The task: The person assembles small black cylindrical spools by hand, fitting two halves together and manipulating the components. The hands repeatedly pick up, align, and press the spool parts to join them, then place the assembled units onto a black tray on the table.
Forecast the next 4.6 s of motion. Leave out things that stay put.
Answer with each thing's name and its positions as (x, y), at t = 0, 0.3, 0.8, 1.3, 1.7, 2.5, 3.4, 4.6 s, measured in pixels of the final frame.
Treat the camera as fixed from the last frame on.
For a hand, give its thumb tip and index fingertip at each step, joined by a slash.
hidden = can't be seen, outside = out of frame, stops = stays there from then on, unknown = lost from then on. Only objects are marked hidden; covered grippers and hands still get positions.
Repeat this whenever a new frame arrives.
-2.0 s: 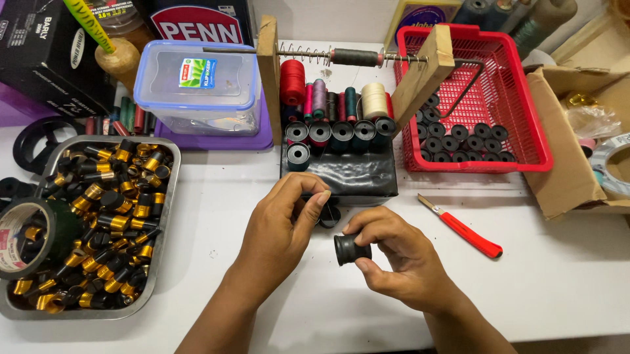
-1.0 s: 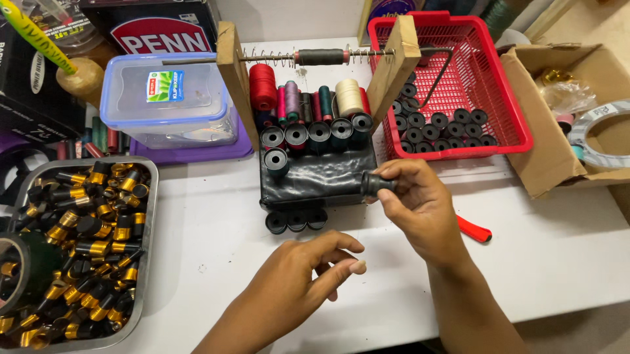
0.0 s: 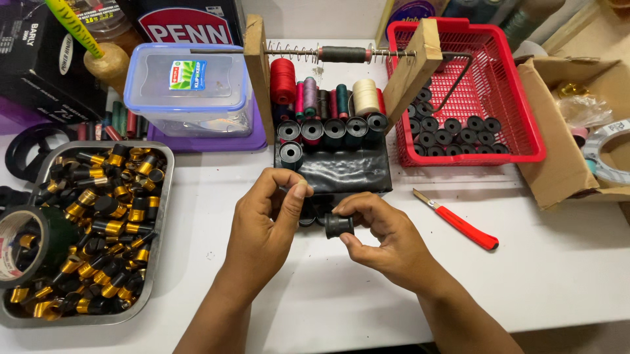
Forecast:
black cylindrical spool: (340, 225) (338, 227) (338, 229) (351, 240) (426, 193) (361, 204) (355, 229) (368, 204)
left hand: (301, 188)/(303, 195) (301, 185)/(303, 194) (306, 185)/(307, 193) (316, 190)/(317, 195) (360, 225)/(362, 219) (336, 215)/(338, 214) (330, 205)/(331, 205) (357, 218)/(356, 208)
right hand: (342, 236)/(340, 215) (343, 240)/(337, 223) (348, 239)/(340, 221) (359, 251)/(358, 238) (439, 211)/(446, 190) (368, 213)/(366, 197) (364, 241)/(361, 228) (385, 212)/(370, 199)

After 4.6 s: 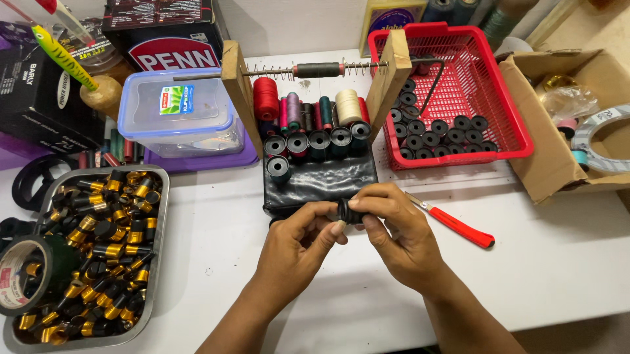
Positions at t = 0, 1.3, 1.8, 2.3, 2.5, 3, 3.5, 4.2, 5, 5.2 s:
left hand: (342, 226)/(343, 216) (342, 226)/(347, 216) (339, 223)/(346, 219) (343, 226)/(346, 216) (343, 227)/(344, 218) (345, 227)/(345, 218) (344, 226)/(347, 214) (338, 225)/(336, 206) stops
right hand: (368, 218)/(352, 207) (355, 228)/(350, 210) (357, 226)/(350, 213) (359, 229)/(362, 197) (354, 229)/(353, 205) (356, 227)/(353, 203) (363, 225)/(359, 198) (355, 228)/(357, 203) (358, 226)/(349, 209) (355, 227)/(348, 211)

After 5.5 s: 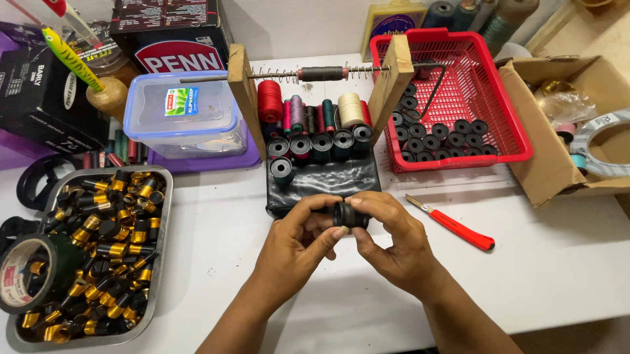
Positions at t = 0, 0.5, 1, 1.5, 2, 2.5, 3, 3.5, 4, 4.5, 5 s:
right hand: (356, 231)/(356, 204) (353, 231)/(350, 212) (355, 229)/(351, 212) (364, 228)/(359, 194) (360, 231)/(351, 219) (357, 234)/(353, 211) (365, 230)/(360, 202) (360, 234)/(356, 215) (359, 237)/(360, 205) (357, 242)/(363, 204) (361, 243)/(364, 222)

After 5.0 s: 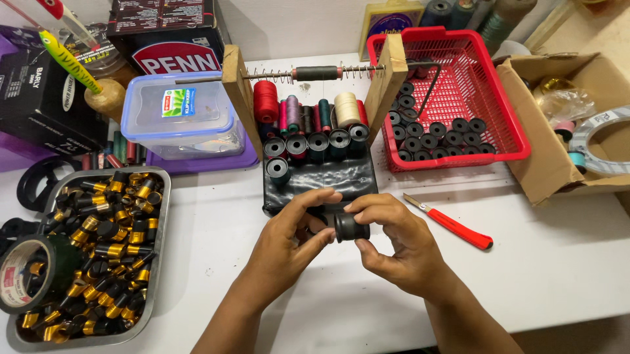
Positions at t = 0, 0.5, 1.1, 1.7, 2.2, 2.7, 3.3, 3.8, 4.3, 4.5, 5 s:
black cylindrical spool: (351, 226) (404, 179) (346, 210) (336, 241) (391, 234) (388, 183) (341, 226) (338, 243) (346, 245) (381, 218) (382, 182)
left hand: (333, 235)/(334, 195) (355, 247)/(356, 238) (319, 229)/(317, 232) (297, 203)/(301, 207) (327, 219)/(323, 230) (346, 256)/(343, 259) (306, 226)/(304, 231) (299, 208)/(301, 212) (303, 207)/(305, 211) (334, 232)/(333, 220) (344, 257)/(341, 257)
right hand: (357, 242)/(359, 221) (417, 186)/(417, 169) (353, 215)/(349, 200) (342, 249)/(335, 229) (410, 237)/(400, 216) (402, 179)/(396, 171) (346, 225)/(346, 217) (345, 250)/(339, 233) (355, 255)/(349, 238) (394, 230)/(393, 205) (387, 188)/(389, 173)

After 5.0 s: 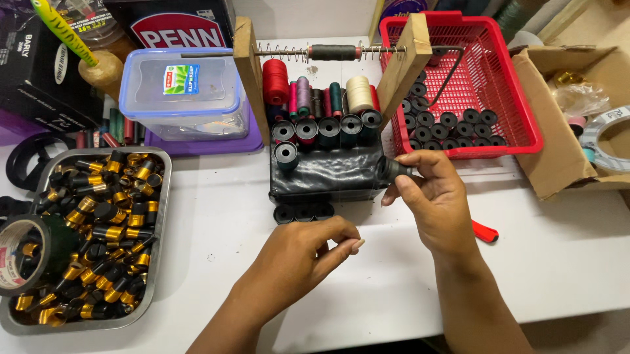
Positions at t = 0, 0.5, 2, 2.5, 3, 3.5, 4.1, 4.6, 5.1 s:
black cylindrical spool: (396, 171) (356, 197) (356, 231) (415, 181) (377, 179) (344, 205) (347, 224) (389, 219) (386, 176)
left hand: (356, 246)/(353, 247) (327, 217)/(324, 220) (311, 189)/(313, 192) (355, 229)/(357, 204) (350, 231)/(347, 232) (315, 197)/(318, 201) (312, 192)/(312, 194) (345, 216)/(342, 204) (355, 244)/(355, 245)
right hand: (401, 177)/(404, 162) (360, 209)/(359, 190) (368, 239)/(365, 230) (437, 183)/(431, 170) (383, 181)/(384, 171) (352, 213)/(352, 197) (353, 235)/(351, 223) (406, 229)/(408, 211) (396, 180)/(398, 167)

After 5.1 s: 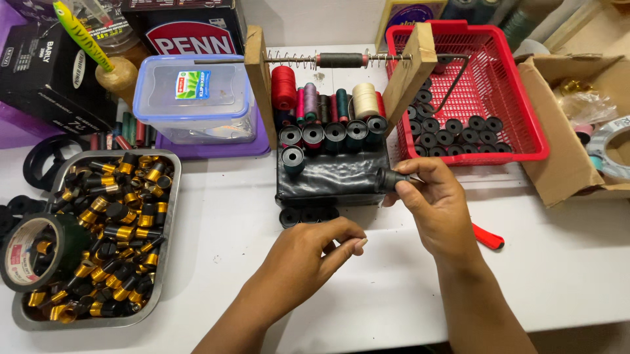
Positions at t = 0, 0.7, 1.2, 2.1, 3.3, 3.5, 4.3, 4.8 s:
black cylindrical spool: (392, 180) (353, 207) (349, 226) (407, 209) (374, 203) (404, 190) (398, 172) (358, 199)
left hand: (360, 246)/(360, 247) (326, 210)/(325, 210) (320, 202)/(318, 201) (351, 218)/(353, 219) (332, 210)/(330, 215) (330, 208)/(330, 212) (351, 229)/(348, 234) (326, 217)/(326, 218)
right hand: (402, 184)/(403, 171) (359, 214)/(360, 198) (355, 235)/(354, 220) (425, 214)/(426, 200) (389, 193)/(381, 189) (424, 174)/(407, 176) (420, 160)/(409, 165) (367, 195)/(367, 190)

